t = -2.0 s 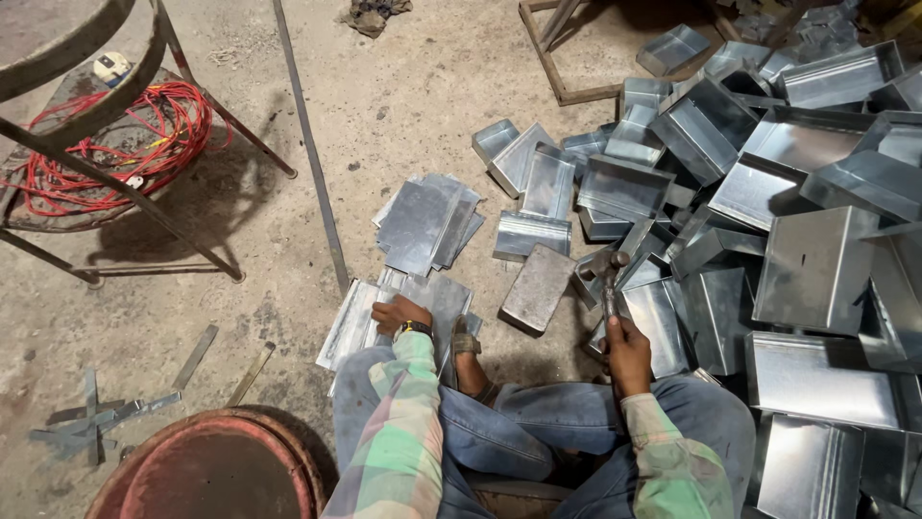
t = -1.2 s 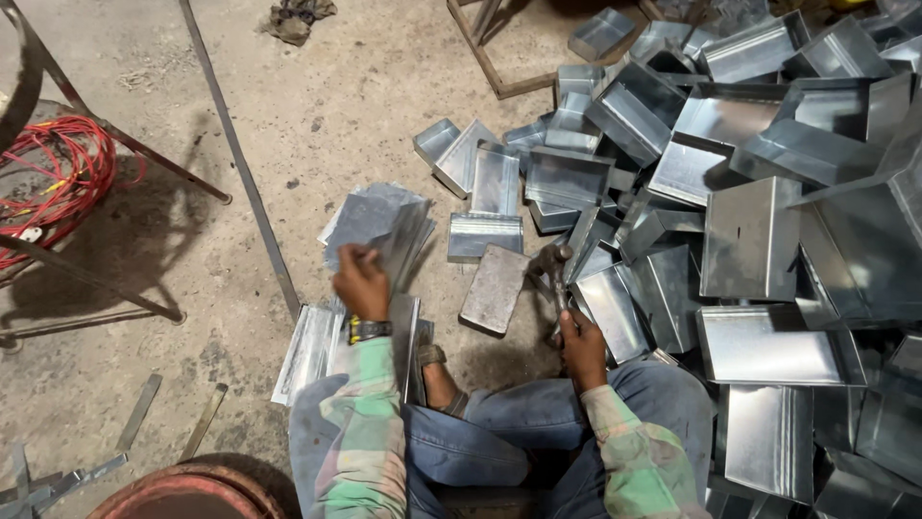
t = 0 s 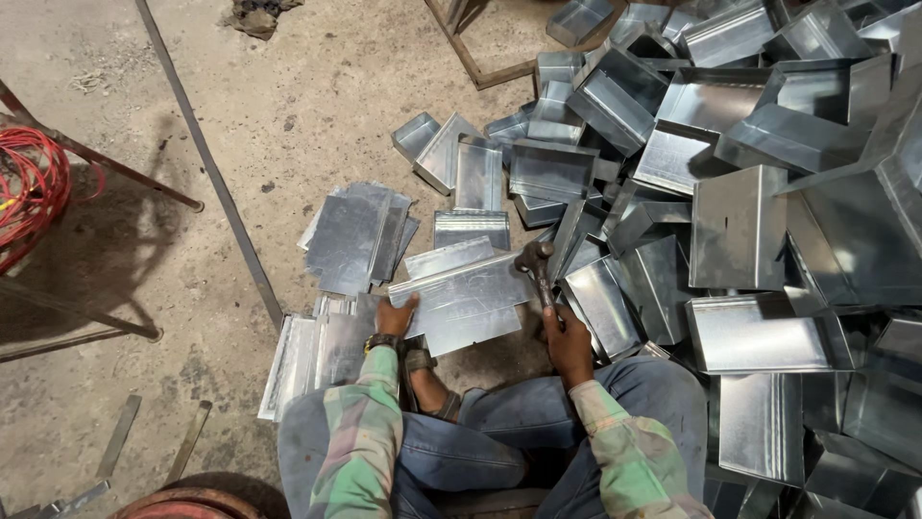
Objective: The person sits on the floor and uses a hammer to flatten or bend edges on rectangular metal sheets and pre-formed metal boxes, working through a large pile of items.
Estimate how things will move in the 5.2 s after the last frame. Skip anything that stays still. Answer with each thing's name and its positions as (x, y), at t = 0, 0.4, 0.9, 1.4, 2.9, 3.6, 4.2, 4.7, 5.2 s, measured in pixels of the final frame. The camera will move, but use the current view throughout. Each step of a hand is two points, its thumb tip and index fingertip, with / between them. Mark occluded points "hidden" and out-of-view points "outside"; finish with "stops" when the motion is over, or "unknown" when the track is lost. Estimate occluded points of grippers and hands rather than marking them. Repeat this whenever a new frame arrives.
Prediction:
ball-peen hammer: (543, 284) (575, 265) (523, 282) (741, 342) (637, 328) (639, 345) (623, 281) (556, 253) (529, 274)
right hand: (546, 310)/(547, 309) (573, 301)/(570, 287) (514, 309)/(517, 311) (663, 341)/(650, 300) (560, 312)/(556, 297) (557, 316)/(561, 301) (568, 320)/(563, 304) (545, 309)/(545, 305) (525, 314)/(525, 319)

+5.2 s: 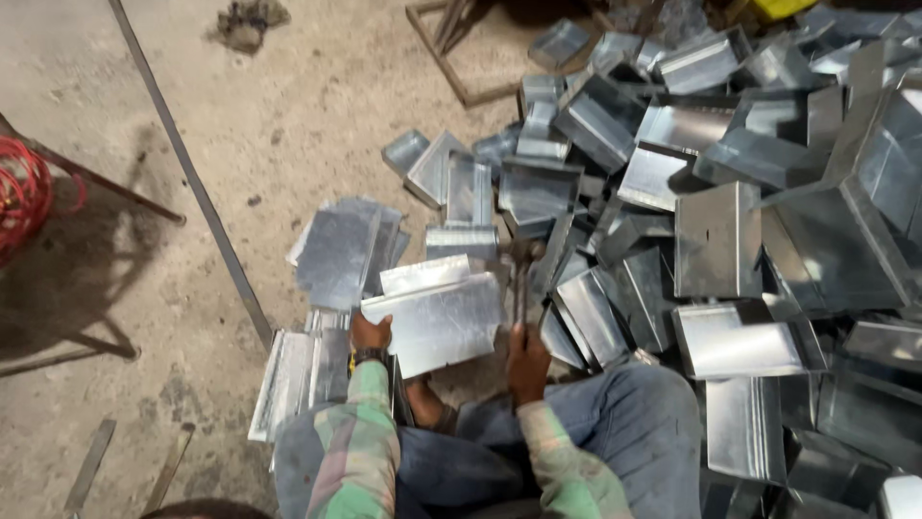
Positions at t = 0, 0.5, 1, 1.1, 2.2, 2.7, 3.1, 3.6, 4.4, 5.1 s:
ball-peen hammer: (520, 288) (504, 307) (501, 310) (507, 302) (511, 286) (536, 273) (502, 306) (515, 294) (562, 276) (560, 278)
notched flat metal sheet: (435, 316) (436, 320) (438, 319) (439, 318) (437, 317) (438, 319) (439, 322) (437, 312) (492, 293) (432, 292)
left hand: (392, 314)/(370, 316) (395, 318)/(375, 315) (395, 319)/(375, 319) (398, 317)/(371, 308) (394, 314)/(366, 316) (393, 317)/(366, 317) (396, 318)/(365, 318) (393, 313)/(371, 314) (522, 343)/(521, 340) (416, 307)/(356, 300)
right hand: (517, 327)/(516, 331) (507, 336)/(513, 336) (503, 336)/(507, 331) (507, 332)/(510, 328) (513, 330)/(518, 322) (527, 320)/(527, 310) (502, 334)/(509, 328) (515, 333)/(521, 332) (554, 314)/(546, 315) (555, 317)/(549, 316)

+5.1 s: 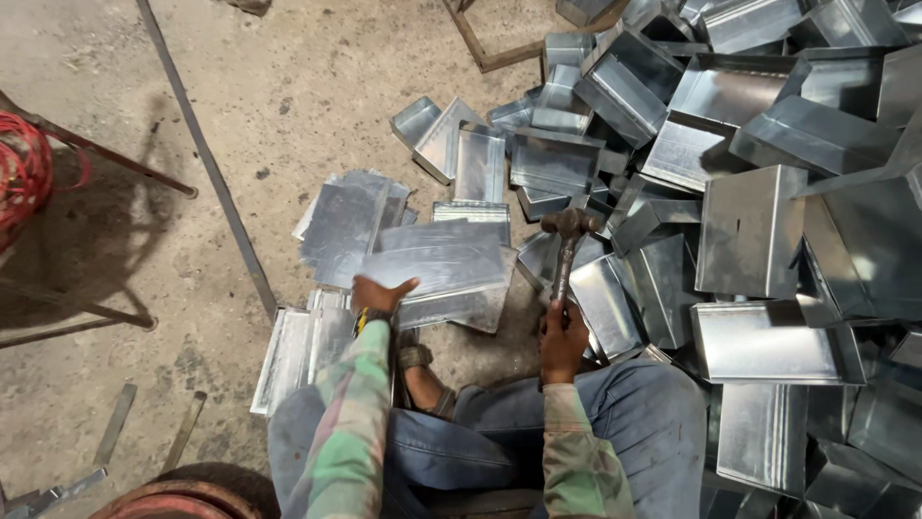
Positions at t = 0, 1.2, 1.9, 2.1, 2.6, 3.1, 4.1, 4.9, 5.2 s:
ball-peen hammer: (563, 262) (519, 255) (518, 267) (573, 230) (511, 293) (606, 320) (528, 275) (570, 258) (668, 357)
notched flat metal sheet: (435, 271) (420, 257) (420, 264) (421, 259) (420, 268) (420, 263) (422, 260) (430, 260) (431, 263)
left hand: (418, 286)/(358, 277) (397, 283)/(359, 284) (395, 282)/(356, 283) (397, 279)/(361, 281) (395, 276)/(353, 276) (396, 281)/(358, 283) (398, 278)/(361, 281) (405, 277)/(365, 278) (406, 281)/(367, 283)
right hand: (556, 304)/(551, 302) (518, 305)/(525, 314) (516, 310)/(516, 324) (548, 292)/(542, 306) (506, 329)/(512, 341) (527, 325)/(525, 316) (523, 323)/(516, 337) (549, 324)/(541, 336) (550, 352)/(551, 332)

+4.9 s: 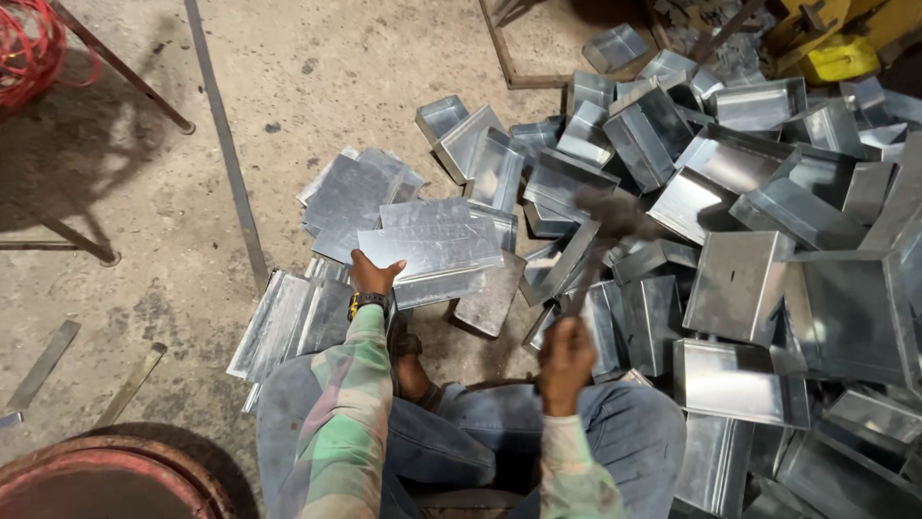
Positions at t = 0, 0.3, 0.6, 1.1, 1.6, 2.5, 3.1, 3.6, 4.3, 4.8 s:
ball-peen hammer: (594, 264) (697, 351) (536, 286) (519, 291) (554, 282) (534, 276) (558, 269) (552, 273) (514, 288) (504, 297)
right hand: (568, 320)/(554, 331) (590, 339)/(586, 323) (530, 326)/(522, 339) (507, 328)/(511, 332) (528, 328)/(526, 330) (524, 334)/(523, 335) (545, 326)/(541, 322) (539, 329)/(540, 321) (509, 327)/(515, 325) (503, 336)/(508, 333)

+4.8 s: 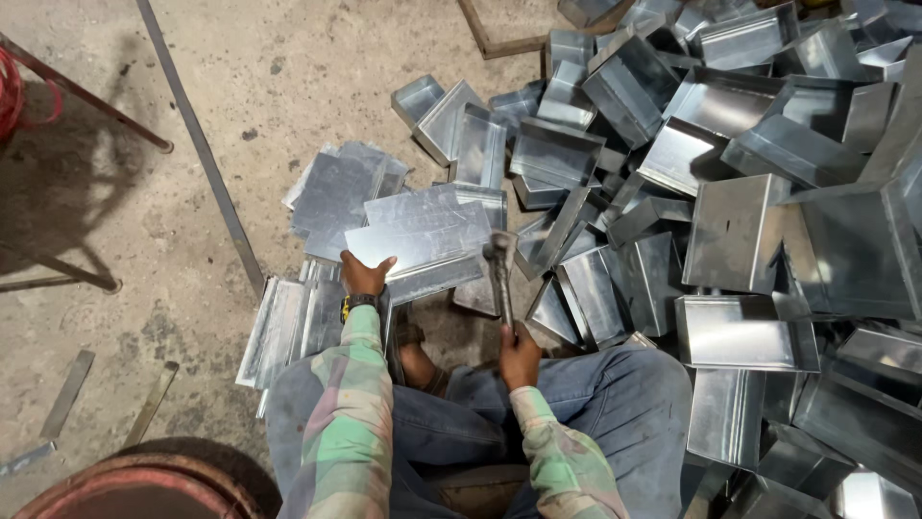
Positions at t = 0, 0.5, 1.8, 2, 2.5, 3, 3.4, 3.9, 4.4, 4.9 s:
ball-peen hammer: (503, 284) (506, 279) (506, 283) (507, 278) (505, 279) (512, 277) (553, 266) (507, 274) (508, 279) (690, 287)
notched flat metal sheet: (419, 242) (415, 243) (350, 193) stops
notched flat metal sheet: (324, 317) (324, 317) (365, 320) (371, 317) (374, 310) (420, 261) (452, 275) (455, 276) (455, 276) (442, 276)
left hand: (395, 259)/(355, 257) (385, 256)/(349, 257) (334, 297)/(309, 296) (350, 299)/(316, 295) (351, 294)/(320, 290) (391, 253)/(389, 242) (475, 320)/(486, 300) (484, 325)/(489, 304) (408, 266)/(373, 259) (403, 270)/(371, 264)
right hand: (505, 323)/(510, 319) (507, 323)/(513, 321) (504, 323)/(511, 321) (506, 319)/(510, 318) (504, 315)/(508, 316) (514, 314)/(514, 314) (546, 308)/(539, 315) (508, 315)/(510, 315) (500, 318)/(498, 333) (623, 335)/(598, 316)

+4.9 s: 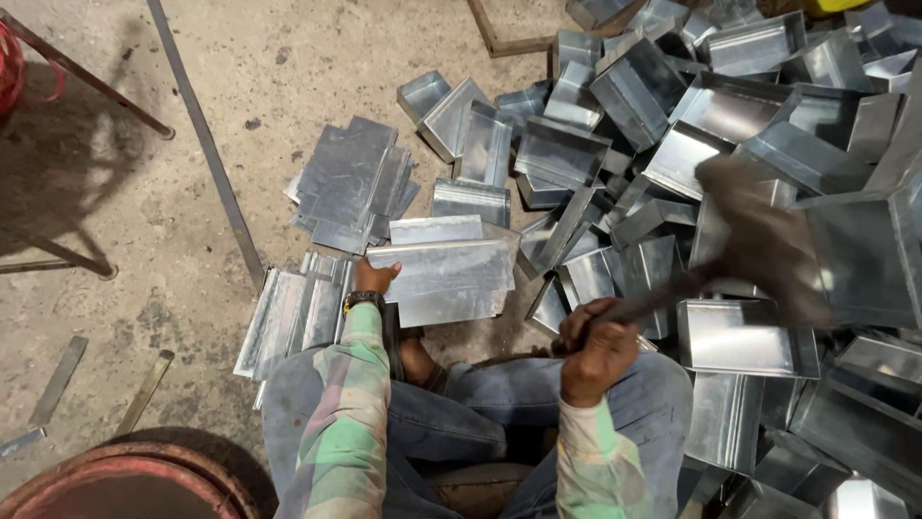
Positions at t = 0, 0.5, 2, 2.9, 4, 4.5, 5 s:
ball-peen hammer: (684, 284) (524, 269) (501, 267) (569, 242) (540, 266) (582, 260) (617, 253)
right hand: (617, 330)/(593, 312) (516, 299)/(512, 316) (501, 304)/(499, 313) (548, 313)/(536, 317) (516, 292)/(516, 295) (551, 290)/(539, 287) (585, 299)/(569, 296)

